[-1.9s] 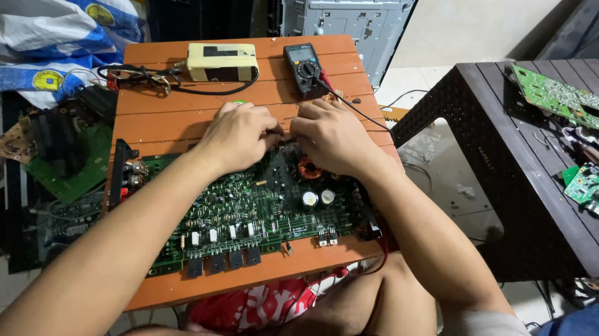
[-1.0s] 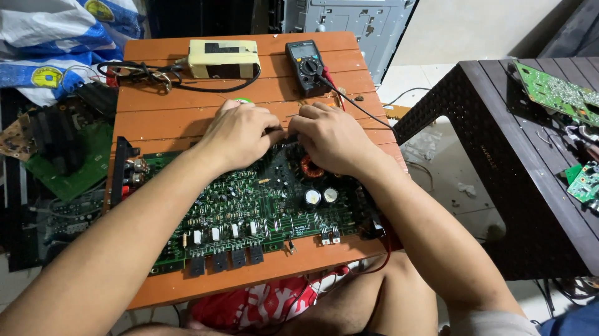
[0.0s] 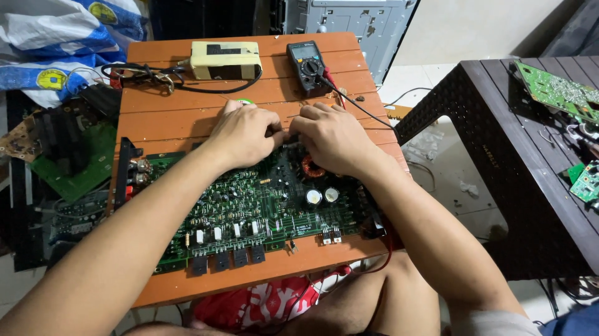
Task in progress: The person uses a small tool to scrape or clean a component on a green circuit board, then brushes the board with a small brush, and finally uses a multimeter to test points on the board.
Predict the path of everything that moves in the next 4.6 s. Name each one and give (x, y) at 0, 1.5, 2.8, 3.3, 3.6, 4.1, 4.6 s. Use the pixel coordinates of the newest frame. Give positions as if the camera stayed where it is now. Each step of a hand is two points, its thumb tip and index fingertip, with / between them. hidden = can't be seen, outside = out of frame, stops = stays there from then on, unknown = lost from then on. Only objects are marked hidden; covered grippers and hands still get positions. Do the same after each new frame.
right hand: (302, 139)/(302, 134) (312, 134)/(307, 133) (315, 131)/(310, 131) (314, 133)/(308, 135) (316, 135)/(310, 137) (321, 131)/(316, 132) (319, 133)/(315, 135)

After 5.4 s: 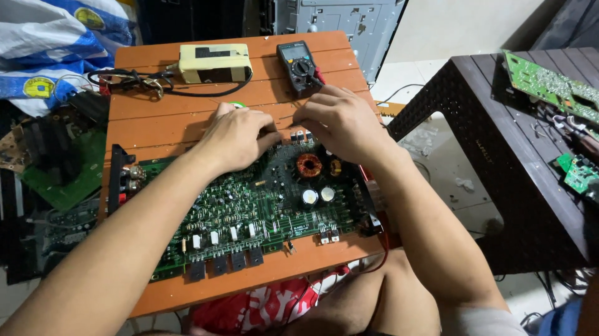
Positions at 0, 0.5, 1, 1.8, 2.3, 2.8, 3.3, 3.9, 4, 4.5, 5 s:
left hand: (279, 135)/(271, 139) (275, 135)/(269, 142) (286, 125)/(282, 126) (269, 138)/(267, 142) (269, 143)/(266, 146) stops
right hand: (299, 119)/(299, 122) (296, 124)/(294, 127) (301, 127)/(303, 127) (309, 137)/(312, 132) (310, 139)/(310, 137) (312, 139)/(313, 138) (311, 141)/(311, 139) stops

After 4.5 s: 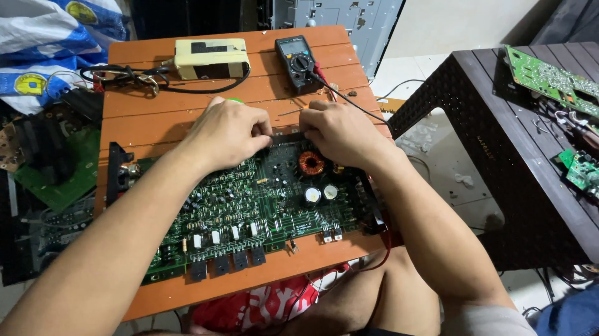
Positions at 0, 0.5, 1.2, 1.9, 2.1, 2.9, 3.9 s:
flat metal ruler: (288, 138) (288, 139) (283, 140) (281, 140) (279, 141) (354, 55) (335, 88)
orange-handled paintbrush: hidden hidden hidden hidden hidden (376, 167) (382, 182)
left hand: (264, 138)/(262, 142) (267, 140)/(263, 142) (258, 106)/(257, 103) (255, 91)/(248, 109) (255, 90)/(247, 108) (223, 65)/(234, 72) (239, 96)/(238, 81)
right hand: (309, 136)/(311, 133) (308, 138)/(310, 133) (304, 137)/(306, 132) (300, 136)/(299, 130) (300, 139)/(299, 131) (360, 71)/(367, 65) (396, 189)/(397, 176)

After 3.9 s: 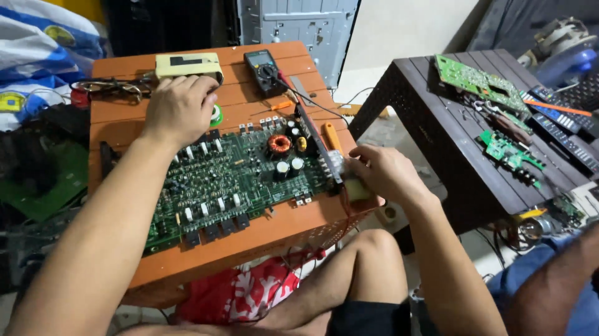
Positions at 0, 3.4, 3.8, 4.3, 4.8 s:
orange-handled paintbrush: (343, 162) (259, 105) (262, 93) (263, 88) (263, 87)
left hand: (215, 96)/(214, 84) (214, 103)/(212, 100) (215, 101)/(219, 97) stops
right hand: (351, 164)/(352, 155) (249, 111)/(252, 103) (251, 117)/(250, 108) (250, 108)/(248, 99) (260, 100)/(263, 92)

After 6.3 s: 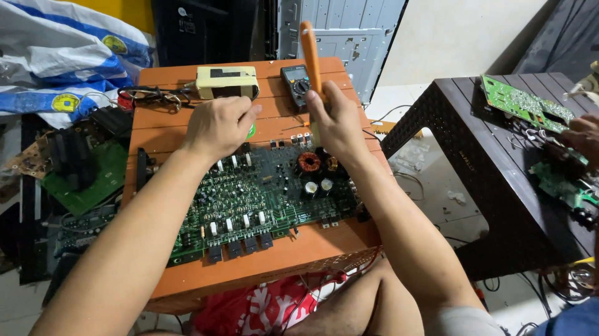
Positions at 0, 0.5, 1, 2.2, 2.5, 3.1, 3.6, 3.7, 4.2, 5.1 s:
orange-handled paintbrush: (314, 82) (314, 108) (321, 101) (294, 120) (296, 114) (309, 91) (325, 90) (322, 90) (297, 121) (317, 92)
left hand: (259, 108)/(239, 124) (267, 115)/(260, 105) (277, 122)/(272, 116) (262, 118)/(263, 114) (262, 123)/(263, 116) (280, 146)/(277, 143) (277, 145)/(268, 149) (272, 144)/(263, 152) (266, 142)/(258, 148) (286, 151)/(282, 143)
right hand: (308, 94)/(305, 97) (288, 115)/(298, 100) (299, 106)/(298, 90) (288, 142)/(285, 129) (292, 136)/(290, 125) (302, 109)/(306, 109) (314, 87)/(304, 100) (305, 95)/(302, 102) (284, 138)/(281, 126) (307, 101)/(303, 106)

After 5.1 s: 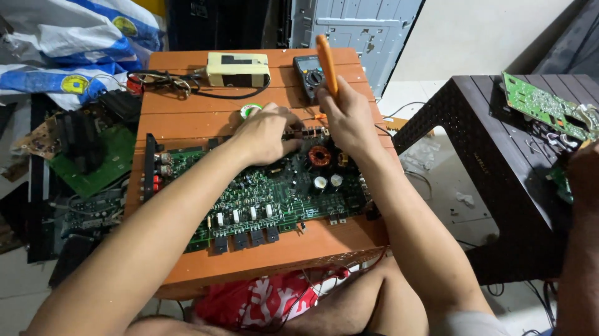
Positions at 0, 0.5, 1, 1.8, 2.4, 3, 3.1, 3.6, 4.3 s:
orange-handled paintbrush: (331, 84) (325, 93) (328, 92) (325, 96) (319, 98) (339, 94) (326, 97) (339, 91) (312, 116)
left hand: (296, 144)/(291, 135) (246, 109)/(240, 85) (247, 83)/(239, 71) (247, 97)/(251, 92) (258, 101)/(264, 99) (257, 102)/(263, 98) (255, 102)/(262, 97) stops
right hand: (320, 93)/(316, 98) (308, 102)/(315, 111) (318, 99)/(321, 109) (304, 107)/(301, 94) (302, 111)/(307, 108) (318, 104)/(317, 93) (310, 109)/(309, 97) (318, 101)/(317, 93) (314, 118)/(311, 112)

